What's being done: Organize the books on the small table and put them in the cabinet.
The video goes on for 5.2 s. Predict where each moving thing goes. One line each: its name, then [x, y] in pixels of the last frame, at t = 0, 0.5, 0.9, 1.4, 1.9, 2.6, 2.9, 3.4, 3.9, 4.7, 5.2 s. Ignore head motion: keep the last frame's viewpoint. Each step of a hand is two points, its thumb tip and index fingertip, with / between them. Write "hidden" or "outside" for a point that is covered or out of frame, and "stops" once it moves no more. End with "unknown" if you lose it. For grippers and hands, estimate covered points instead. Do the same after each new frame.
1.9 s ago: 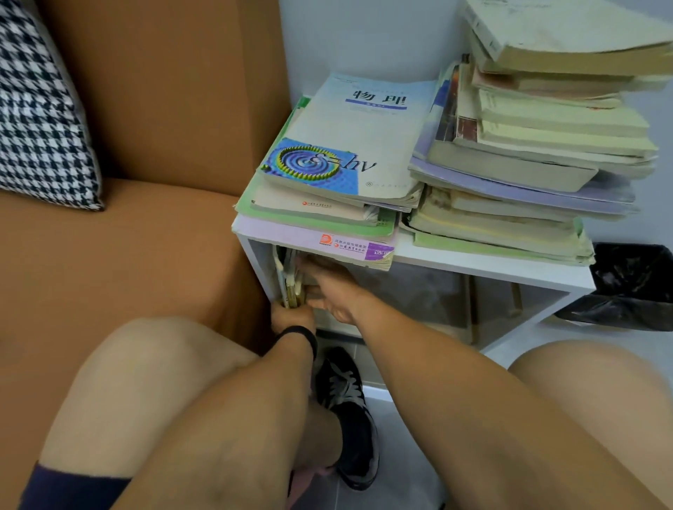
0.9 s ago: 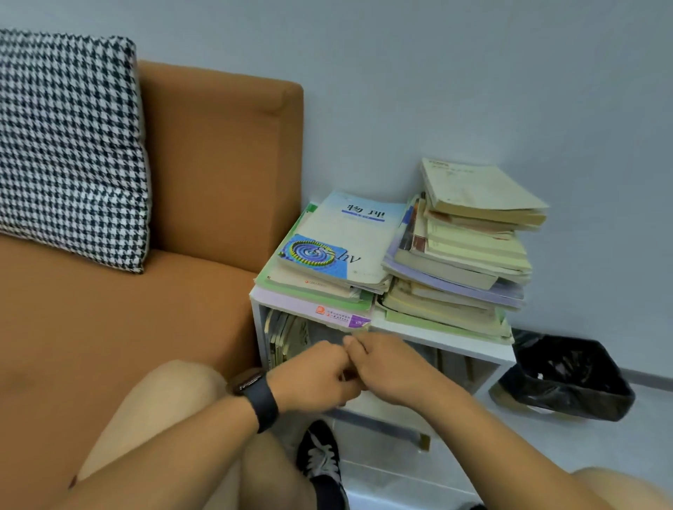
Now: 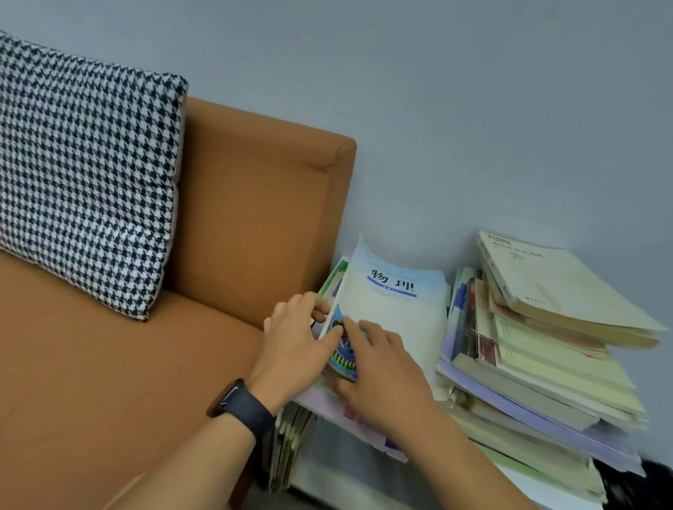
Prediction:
blue and white physics textbook: [393, 310] [408, 295] [400, 306] [414, 298] [422, 300] [428, 299] [433, 299] [426, 303] [375, 321] [332, 380] [332, 380]
green math textbook: [333, 280] [333, 280] [333, 280] [330, 382] [333, 387] [342, 347] [343, 340] [323, 259] [337, 221] [367, 312] [384, 321]
white and violet AI booklet: hidden [355, 324] [362, 306] [384, 289] [388, 288] [393, 290] [402, 288] [392, 292] hidden hidden hidden
black Three-Body novel: hidden hidden [354, 318] [354, 318] [354, 318] [373, 314] [380, 313] [350, 354] stops
thin beige book: [341, 370] [341, 370] [341, 370] [341, 370] [341, 370] [361, 370] [361, 354] [340, 326] hidden hidden hidden
left hand: [344, 324]/[335, 313] [319, 333]/[314, 315] [350, 361]/[369, 313] [301, 342]/[296, 339] [322, 338]/[315, 320] [355, 346]/[358, 304] [354, 365]/[365, 302] [275, 302]/[285, 253] [269, 293]/[277, 239] [317, 347]/[298, 305] [321, 346]/[323, 327]
right hand: [336, 366]/[344, 309] [414, 300]/[408, 302] [355, 363]/[353, 317] [394, 330]/[393, 323] [394, 332]/[395, 319] [399, 328]/[404, 327] [408, 325]/[411, 332] [399, 331]/[398, 321] [350, 388]/[345, 360] [354, 388]/[368, 334] [322, 384]/[341, 327]

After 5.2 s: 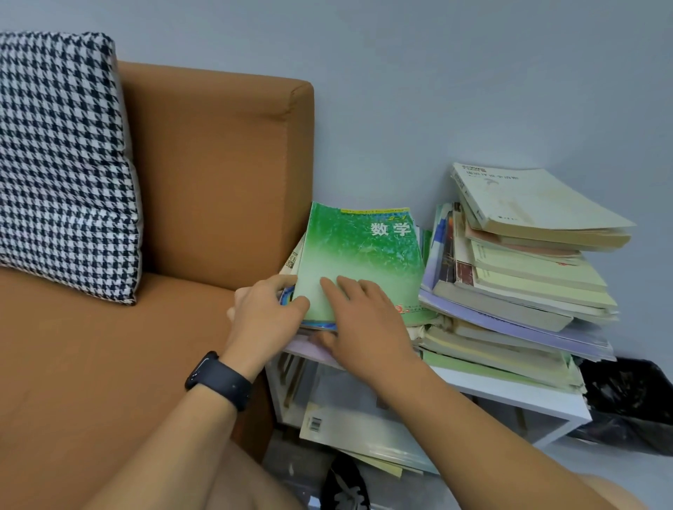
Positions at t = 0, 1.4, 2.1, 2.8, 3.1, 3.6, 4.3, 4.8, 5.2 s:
green math textbook: [363, 263] [374, 248] [375, 246] [368, 249] [377, 239] [384, 237] [372, 250] [353, 272] [298, 237]
purple chemistry textbook: [310, 349] [310, 349] [310, 349] [313, 346] [289, 313] [304, 320] [262, 163] [257, 136] [270, 172]
black Three-Body novel: [326, 294] [326, 294] [326, 294] [326, 294] [331, 280] [334, 282] [334, 282] hidden hidden
thin beige book: hidden [299, 288] [314, 288] [311, 297] [307, 269] [311, 274] [277, 256] stops
left hand: [304, 297]/[305, 279] [274, 301]/[269, 305] [315, 314]/[308, 315] [307, 318]/[304, 307] [269, 266]/[282, 244] [281, 296]/[293, 270] [230, 263]/[260, 253] [216, 260]/[241, 249] [227, 250]/[231, 250]
right hand: [311, 331]/[323, 277] [344, 284]/[344, 258] [341, 263]/[344, 243] [342, 291]/[336, 261] [351, 279]/[349, 244] [363, 260]/[368, 237] [350, 283]/[344, 247] [318, 327]/[332, 292] [300, 317]/[324, 236]

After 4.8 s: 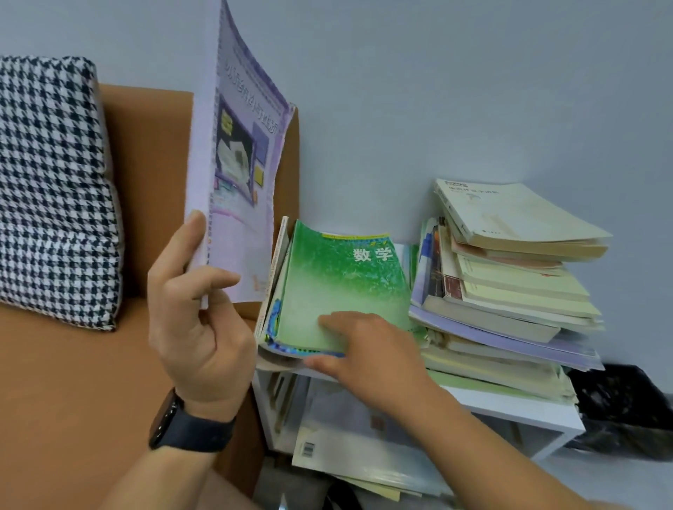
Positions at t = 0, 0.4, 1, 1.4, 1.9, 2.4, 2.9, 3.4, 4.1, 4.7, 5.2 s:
blue and white physics textbook: [280, 336] [280, 336] [280, 336] [280, 336] [268, 337] [339, 250] [293, 335] [282, 333] hidden hidden hidden
green math textbook: [342, 289] [286, 256] [286, 256] [286, 256] [298, 253] [360, 236] [290, 270] [257, 179] [189, 162] [323, 144] [340, 315]
purple chemistry textbook: [240, 163] [259, 202] [340, 273] [339, 282] [345, 277] [381, 248] [344, 276] [318, 214] [333, 248] [340, 284] [435, 508]
thin beige book: [273, 289] [273, 289] [273, 289] [263, 274] [267, 283] [319, 337] stops
left hand: [201, 283]/[227, 271] [212, 272]/[216, 273] [302, 323]/[306, 295] [262, 299]/[268, 293] [268, 300]/[288, 301] [314, 301]/[323, 304] [279, 271]/[315, 283] [267, 297]/[267, 256] [295, 299]/[265, 260] [296, 295]/[289, 279] [395, 437]/[395, 386]
right hand: [308, 348]/[321, 310] [289, 339]/[312, 255] [337, 345]/[317, 291] [314, 366]/[324, 301] [329, 340]/[321, 296] [378, 281]/[373, 241] [325, 345]/[312, 308] [359, 273]/[384, 237] [378, 293]/[389, 259] [382, 291]/[398, 257] [456, 417]/[452, 394]

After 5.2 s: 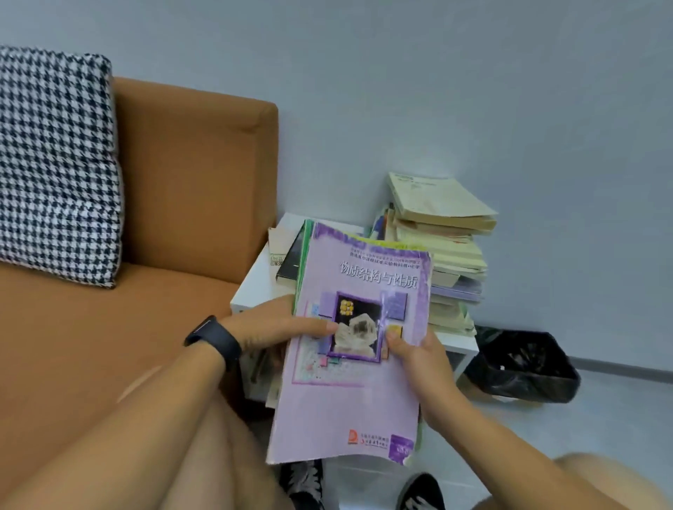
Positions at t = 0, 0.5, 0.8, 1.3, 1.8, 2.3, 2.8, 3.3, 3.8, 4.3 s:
green math textbook: [305, 252] [336, 285] [331, 331] hidden hidden hidden hidden hidden hidden hidden
purple chemistry textbook: [352, 342] [356, 387] [345, 403] [324, 420] [299, 406] [295, 392] [288, 391] [311, 385] [295, 392] hidden
bunch of thin pale booklets: [329, 369] [329, 369] [329, 369] [329, 369] [356, 380] [355, 366] [374, 381] [325, 379] [314, 375] [320, 384]
left hand: [338, 330]/[344, 311] [327, 302]/[330, 295] [328, 374]/[335, 363] [322, 390]/[316, 390] [295, 376]/[288, 375] [290, 358]/[282, 359] [294, 349]/[286, 355] [318, 326]/[311, 337] [310, 356]/[297, 352] [313, 364]/[294, 352]
right hand: [384, 331]/[383, 317] [385, 366]/[383, 358] [374, 386]/[375, 376] [354, 399]/[356, 420] [352, 400]/[344, 414] [362, 372]/[366, 377] [391, 359]/[402, 364] [323, 375]/[334, 378] [308, 381]/[310, 368] [309, 388]/[338, 412]

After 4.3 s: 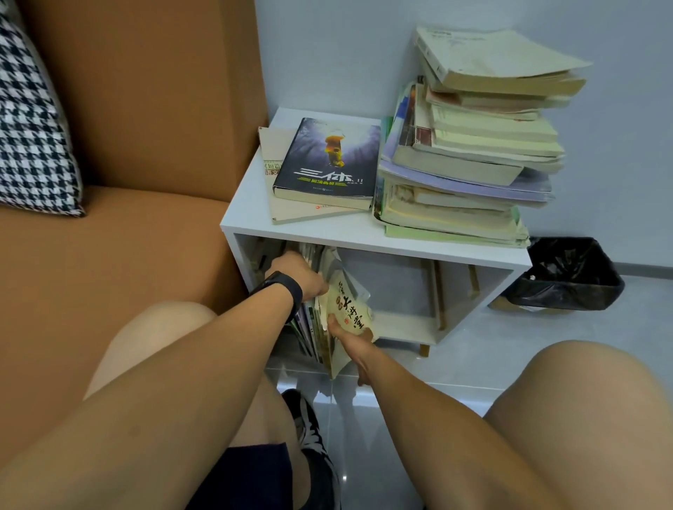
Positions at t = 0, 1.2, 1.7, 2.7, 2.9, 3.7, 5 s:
bunch of thin pale booklets: [336, 310] [296, 298] [286, 289] [297, 278] [296, 275] [376, 368] [433, 436]
left hand: [328, 288]/[306, 276] [284, 279]/[261, 251] [272, 253]/[272, 252] [303, 295]/[278, 290] [302, 291]/[279, 279] [372, 354]/[364, 353] [389, 458]/[395, 402]
right hand: [326, 312]/[359, 331] [299, 278]/[292, 293] [292, 256]/[287, 273] [311, 281]/[322, 262] [298, 289]/[313, 271] [404, 346]/[387, 359] [441, 471]/[450, 445]

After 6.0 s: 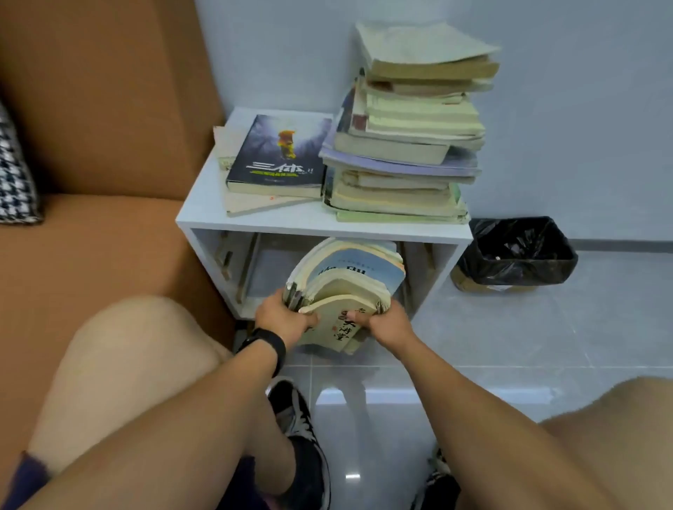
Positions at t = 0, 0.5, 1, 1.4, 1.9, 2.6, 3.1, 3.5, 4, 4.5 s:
bunch of thin pale booklets: [342, 292] [287, 271] [267, 268] [240, 267] [245, 274] [248, 276] [227, 258] [227, 258] [227, 258] hidden
thick cream paperback: [425, 48] [425, 48] [425, 48] [425, 48] [425, 48] [425, 48] [425, 48] [425, 48] [425, 48] [417, 66]
left hand: [322, 319]/[308, 300] [286, 301]/[266, 292] [282, 281]/[263, 277] [260, 281]/[228, 283] [263, 289]/[248, 304] [277, 305]/[262, 315] [349, 269]/[354, 275] [312, 196]/[325, 191] [295, 153]/[300, 146] [306, 145]/[314, 136]
right hand: [347, 319]/[359, 300] [302, 283]/[310, 262] [285, 253]/[288, 265] [250, 247]/[249, 260] [281, 263]/[282, 266] [273, 258]/[279, 254] [336, 268]/[325, 279] [371, 169]/[375, 192] [481, 54]/[504, 33] [457, 46]/[455, 40]

